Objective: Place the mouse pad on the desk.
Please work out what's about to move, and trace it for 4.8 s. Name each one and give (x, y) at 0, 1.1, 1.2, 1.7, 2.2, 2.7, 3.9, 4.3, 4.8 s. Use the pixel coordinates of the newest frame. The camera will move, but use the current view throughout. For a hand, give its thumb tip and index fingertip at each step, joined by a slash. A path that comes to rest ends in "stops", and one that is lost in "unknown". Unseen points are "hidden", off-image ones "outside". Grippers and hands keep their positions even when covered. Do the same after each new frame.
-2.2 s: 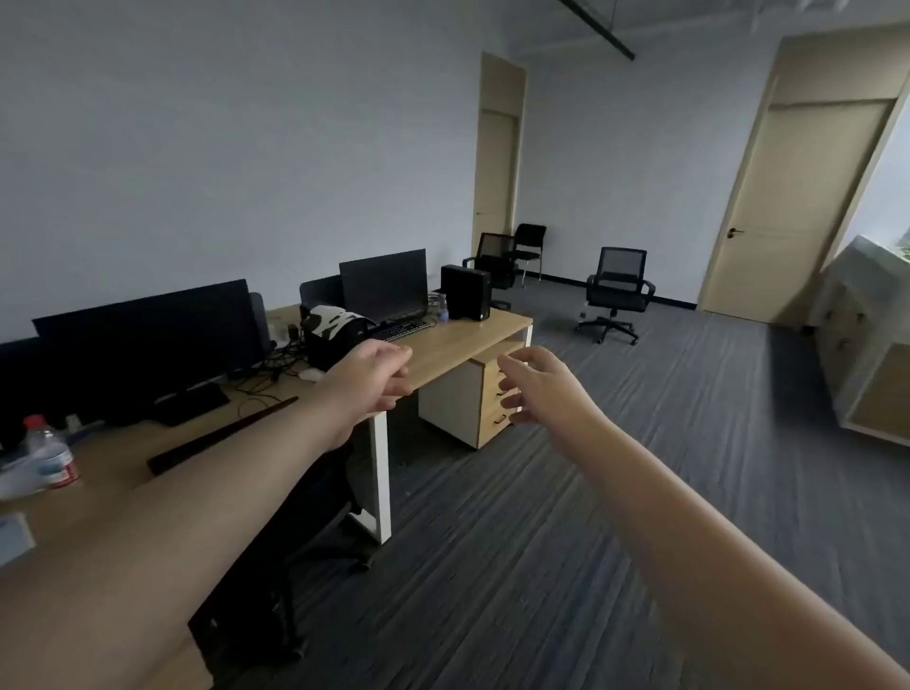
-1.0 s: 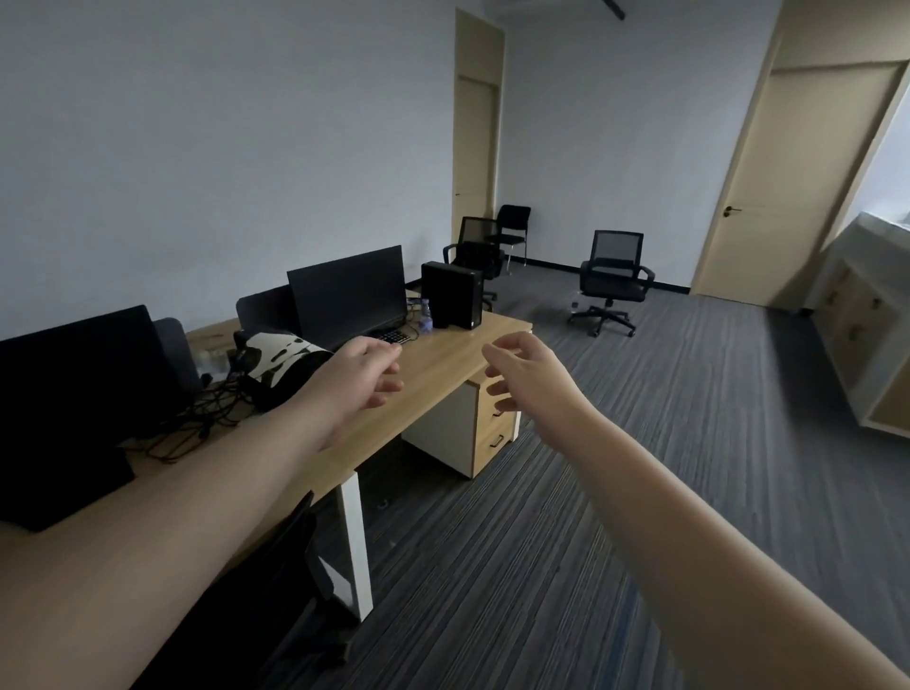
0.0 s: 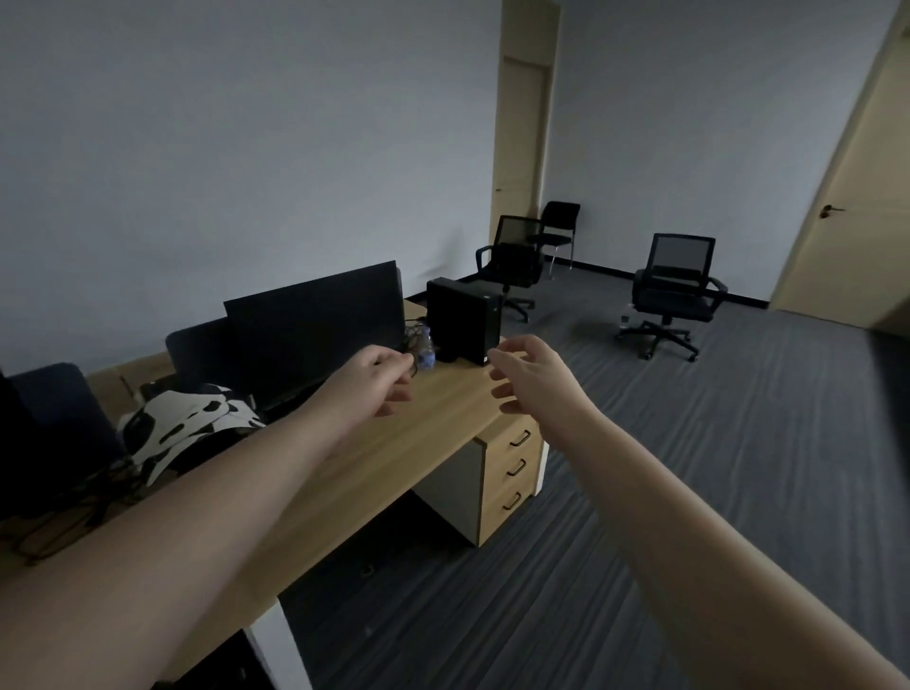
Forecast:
panda-print mouse pad: (189, 423) (189, 423) (189, 423) (189, 423) (189, 423) (189, 423) (190, 423) (198, 393) (307, 347)
left hand: (409, 354)/(413, 362) (353, 259)/(353, 267) (333, 254)/(333, 261) (226, 281)/(221, 289) (120, 307)/(119, 314) (112, 363)/(114, 371) (118, 414)/(113, 428) (125, 383)/(123, 392) (254, 327)/(254, 336)
right hand: (491, 350)/(494, 350) (401, 257)/(403, 258) (380, 250)/(381, 251) (278, 277)/(275, 278) (192, 294)/(194, 295) (189, 344)/(196, 341) (226, 386)/(238, 383) (236, 357)/(250, 352) (348, 318)/(356, 313)

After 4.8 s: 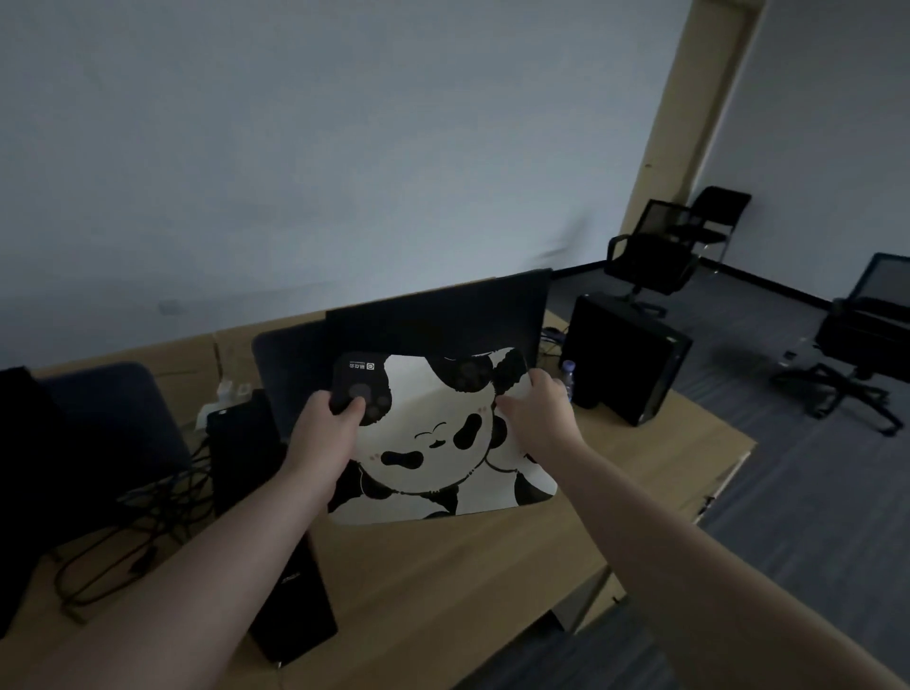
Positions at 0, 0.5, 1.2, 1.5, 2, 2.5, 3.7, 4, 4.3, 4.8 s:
panda-print mouse pad: (434, 434) (697, 426) (695, 362) (670, 329) (648, 307) (646, 349) (590, 443) stops
left hand: (361, 394)/(358, 404) (611, 383)/(601, 392) (624, 338)/(614, 343) (607, 313)/(599, 318) (591, 294)/(581, 297) (598, 346)/(584, 350) (553, 444)/(542, 451) (552, 445)/(545, 450) (552, 452)/(543, 448) (561, 436)/(546, 429)
right hand: (506, 395)/(517, 383) (752, 381)/(748, 370) (739, 329)/(737, 319) (707, 300)/(707, 291) (663, 283)/(659, 277) (659, 326)/(643, 320) (615, 420)/(606, 409) (614, 419)/(604, 405) stops

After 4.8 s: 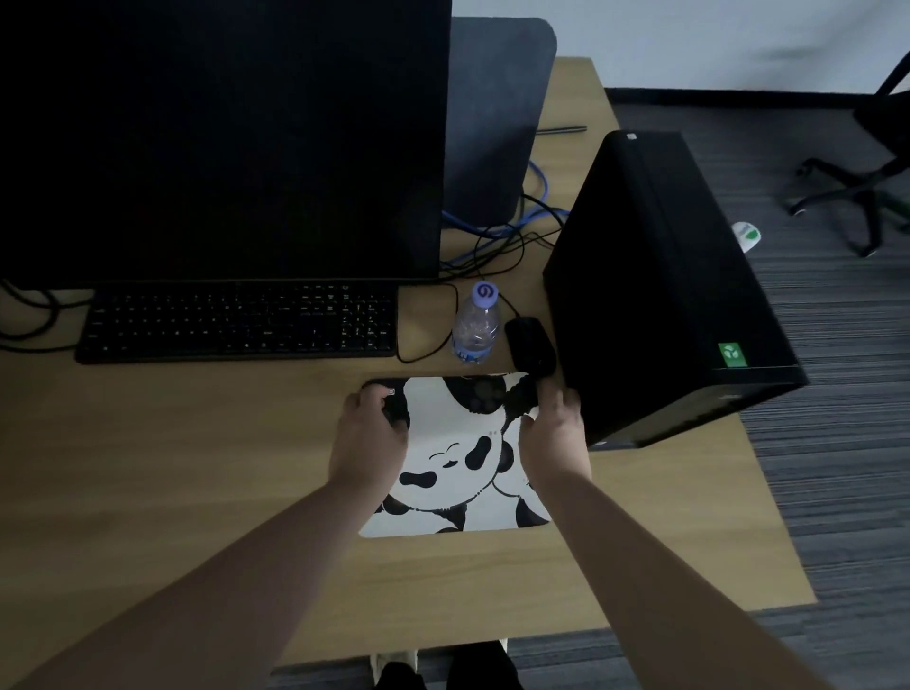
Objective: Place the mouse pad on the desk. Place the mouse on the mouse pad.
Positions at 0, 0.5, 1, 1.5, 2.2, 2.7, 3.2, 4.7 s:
left hand: (395, 423)/(388, 394) (456, 388)/(453, 371) (453, 431)/(437, 388) (420, 436)/(381, 387) (410, 496)/(396, 448) (401, 453)/(380, 434) (505, 376)/(513, 364) (506, 372)/(519, 337)
right hand: (534, 423)/(544, 384) (526, 384)/(535, 362) (463, 420)/(470, 379) (496, 412)/(520, 376) (498, 487)/(516, 440) (522, 454)/(531, 434) (518, 372)/(544, 353) (535, 367)/(550, 341)

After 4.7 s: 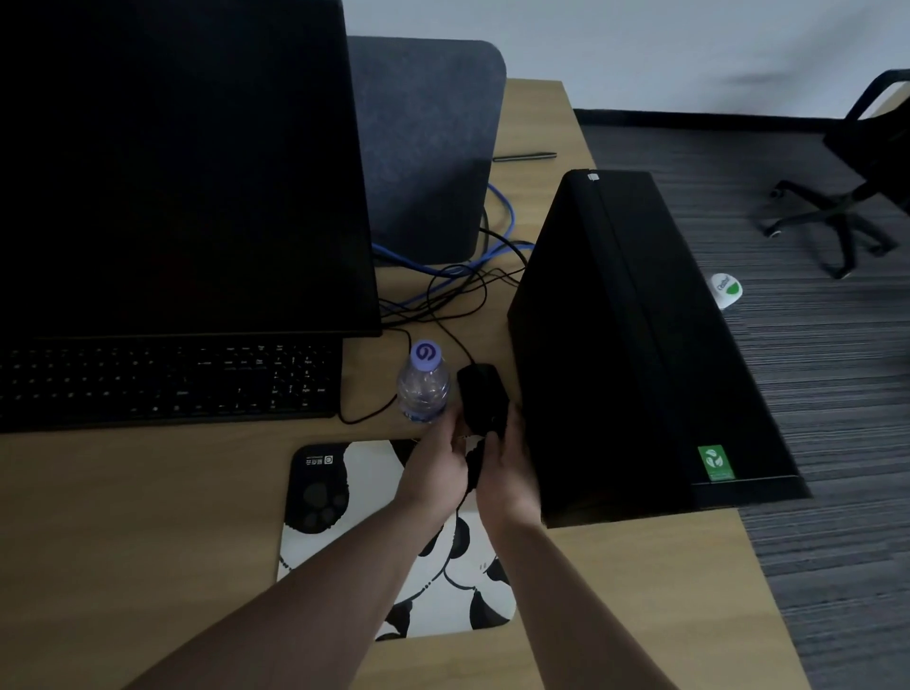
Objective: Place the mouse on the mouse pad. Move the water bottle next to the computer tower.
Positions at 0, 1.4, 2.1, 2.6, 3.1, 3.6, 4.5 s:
black wired mouse: (483, 398) (427, 526) (414, 543) (414, 545) (414, 545) (414, 545) hidden
small clear water bottle with purple cap: (422, 381) (422, 381) (422, 381) (422, 381) (422, 381) (410, 364) outside
left hand: (462, 438)/(477, 395) (398, 591)/(402, 527) (373, 596)/(385, 544) (391, 526)/(372, 495) (430, 421)/(399, 367) (424, 400)/(412, 354) outside
right hand: (496, 431)/(513, 398) (450, 590)/(455, 535) (444, 601)/(435, 558) (436, 511)/(451, 489) (411, 387)/(443, 347) (400, 382)/(404, 352) outside

